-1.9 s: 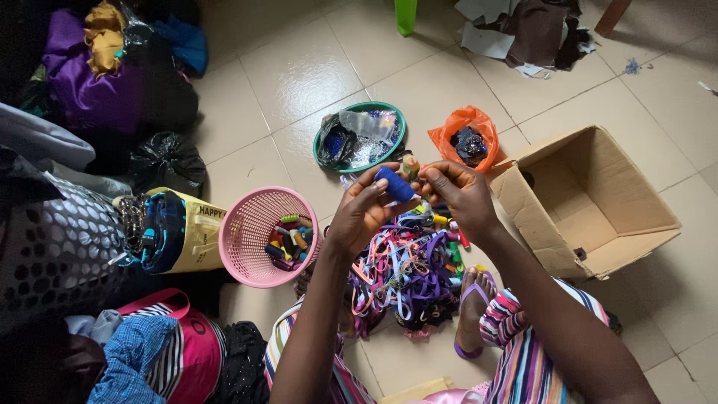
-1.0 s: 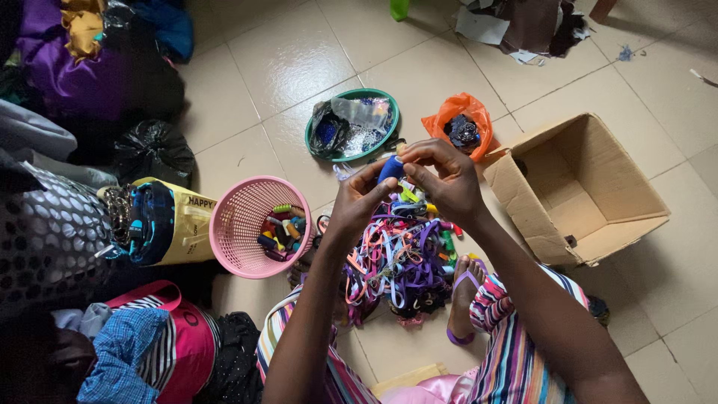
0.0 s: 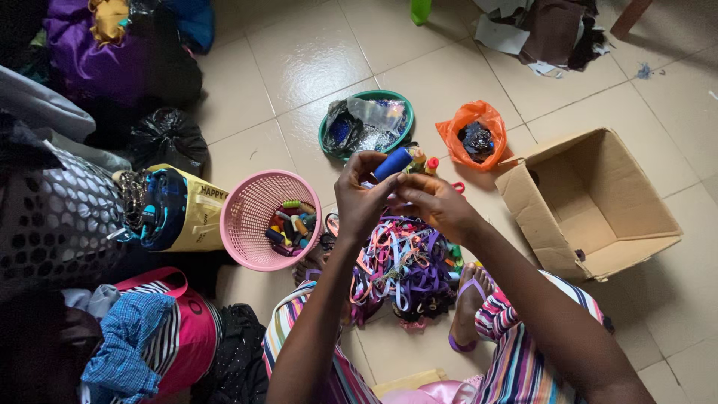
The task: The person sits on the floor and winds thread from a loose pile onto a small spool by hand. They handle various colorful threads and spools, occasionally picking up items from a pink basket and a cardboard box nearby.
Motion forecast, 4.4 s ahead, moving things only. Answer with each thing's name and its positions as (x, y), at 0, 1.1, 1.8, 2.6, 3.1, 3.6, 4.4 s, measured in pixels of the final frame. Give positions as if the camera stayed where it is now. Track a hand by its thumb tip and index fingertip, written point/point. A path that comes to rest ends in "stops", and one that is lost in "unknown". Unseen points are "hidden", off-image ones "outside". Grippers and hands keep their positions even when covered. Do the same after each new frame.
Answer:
blue thread spool: (393, 164) (373, 160) (351, 151) (343, 156) (359, 155) (361, 160) (353, 161)
left hand: (402, 174)/(387, 158) (366, 160)/(359, 165) (345, 152)/(349, 142) (330, 150)/(337, 153) (344, 142)/(363, 154) (355, 158)/(360, 154) (339, 146)/(353, 162)
right hand: (410, 187)/(397, 181) (472, 155)/(482, 143) (430, 149)/(420, 168) (534, 122)/(526, 128) (398, 174)/(387, 173) (461, 133)/(452, 139) (419, 187)/(413, 175)

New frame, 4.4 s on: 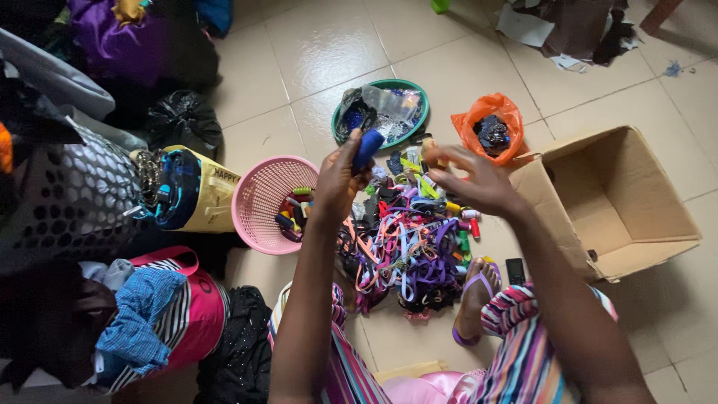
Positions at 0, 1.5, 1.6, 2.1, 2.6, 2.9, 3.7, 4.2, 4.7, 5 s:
blue thread spool: (367, 149) (377, 146) (380, 150) (369, 153) (376, 150) (386, 150) (377, 149) (386, 154) (374, 152) (369, 154)
left hand: (353, 133)/(367, 151) (361, 134)/(389, 141) (365, 137)/(391, 146) (356, 136)/(363, 157) (362, 138)/(373, 155) (374, 143)/(384, 148) (367, 142)/(377, 146) (372, 140)/(383, 158) (360, 138)/(372, 156) (355, 135)/(364, 158)
right hand: (433, 179)/(427, 166) (423, 157)/(416, 141) (405, 161)/(395, 149) (498, 116)/(490, 125) (460, 153)/(461, 139) (423, 157)/(412, 166) (552, 118)/(547, 124) (422, 160)/(416, 172) (525, 111)/(519, 119) (517, 139)/(522, 148)

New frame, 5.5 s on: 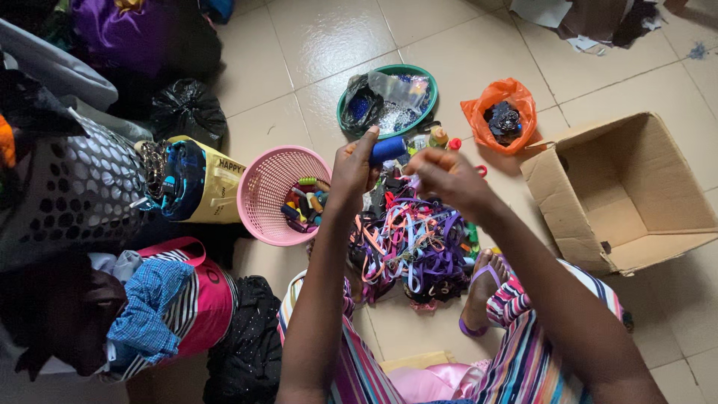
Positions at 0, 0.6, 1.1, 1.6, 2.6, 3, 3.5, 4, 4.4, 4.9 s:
blue thread spool: (387, 149) (372, 148) (385, 147) (377, 126) (366, 127) (353, 124) (381, 134) (367, 128) (366, 129) (386, 133)
left hand: (372, 128)/(379, 156) (356, 129)/(364, 152) (369, 127)/(397, 153) (367, 129)/(381, 129) (358, 129)/(367, 112) (345, 126)/(357, 111) (365, 136)/(383, 118) (355, 130)/(366, 114) (356, 133)/(364, 116) (376, 134)/(384, 118)
right hand: (417, 161)/(408, 172) (550, 98)/(539, 110) (438, 153)/(438, 140) (430, 166)/(421, 179) (493, 145)/(482, 154) (516, 134)/(508, 142) (419, 166)/(407, 159) (482, 130)/(471, 137) (545, 116)/(537, 120) (426, 156)/(413, 165)

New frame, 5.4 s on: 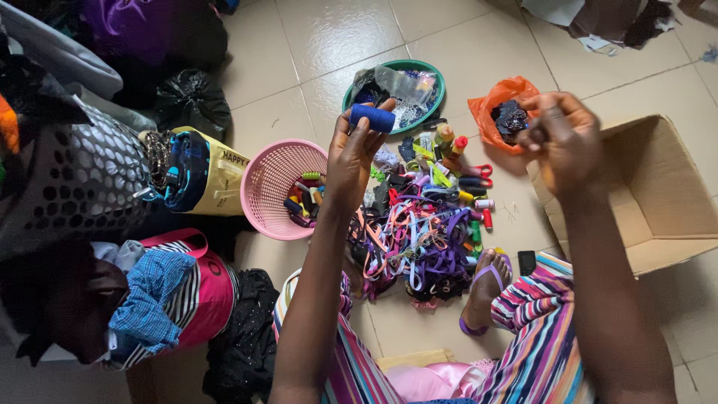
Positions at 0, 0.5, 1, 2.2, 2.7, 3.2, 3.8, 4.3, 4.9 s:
blue thread spool: (371, 118) (391, 125) (379, 118) (377, 118) (366, 119) (403, 132) (383, 119) (376, 119) (394, 132)
left hand: (362, 120)/(369, 105) (381, 124)/(388, 113) (371, 120)/(376, 108) (371, 122)/(374, 110) (361, 122)/(364, 107) (397, 137)/(403, 116) (379, 129)/(379, 108) (373, 127)/(371, 106) (387, 138)/(394, 117)
right hand: (545, 97)/(531, 109) (438, 161)/(436, 135) (485, 125)/(471, 141) (459, 138)/(451, 148) (551, 111)/(546, 116) (430, 156)/(420, 140) (493, 123)/(480, 133) (543, 120)/(536, 126) (453, 140)/(442, 149)

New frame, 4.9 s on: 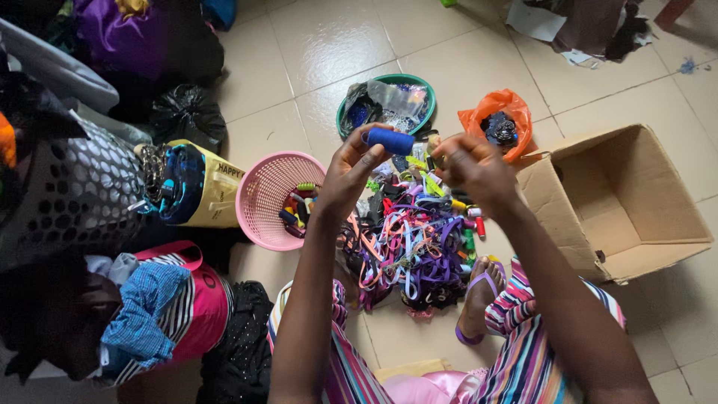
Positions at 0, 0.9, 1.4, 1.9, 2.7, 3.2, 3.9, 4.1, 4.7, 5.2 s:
blue thread spool: (389, 141) (397, 159) (399, 156) (388, 155) (389, 157) (386, 155) (389, 153) (389, 153) (380, 148) (399, 156)
left hand: (382, 147)/(389, 127) (393, 155)/(406, 134) (403, 163)/(407, 151) (395, 162)/(395, 147) (388, 149)/(400, 152) (381, 147)/(394, 150) (388, 151)/(399, 148) (389, 154)/(396, 145) (384, 154)/(384, 142) (402, 162)/(404, 150)
right hand: (447, 149)/(437, 158) (465, 137)/(453, 149) (514, 113)/(502, 127) (593, 91)/(577, 103) (443, 151)/(437, 159) (526, 111)/(521, 116) (437, 156)/(427, 163) (481, 124)/(471, 138) (557, 106)/(548, 113) (430, 169)/(422, 136)

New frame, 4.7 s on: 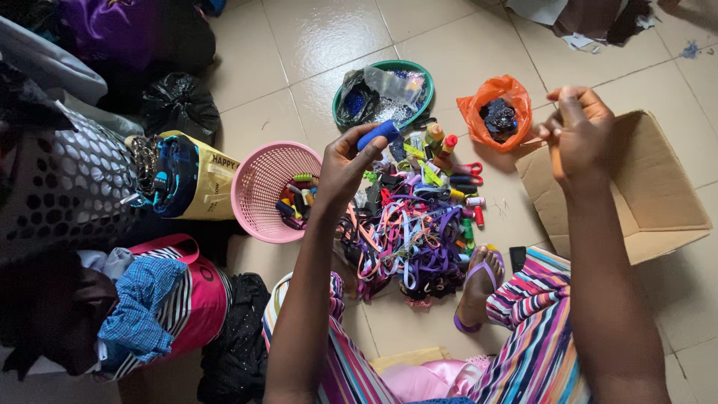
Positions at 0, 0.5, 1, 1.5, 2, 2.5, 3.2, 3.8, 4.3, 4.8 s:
blue thread spool: (378, 136) (398, 144) (388, 142) (381, 137) (388, 140) (379, 140) (388, 144) (354, 121) (317, 114) (385, 126)
left hand: (382, 142)/(382, 129) (401, 151)/(402, 138) (392, 148)/(394, 136) (387, 145)/(389, 133) (400, 152)/(397, 129) (391, 155)/(386, 128) (400, 159)/(397, 131) (364, 133)/(355, 116) (318, 120)/(323, 105) (388, 136)/(389, 118)
right hand: (563, 93)/(553, 101) (430, 158)/(422, 123) (521, 95)/(511, 106) (513, 127)/(519, 126) (468, 120)/(459, 135) (565, 97)/(553, 108) (438, 150)/(427, 159) (480, 123)/(471, 136) (520, 118)/(514, 125) (410, 166)/(398, 160)

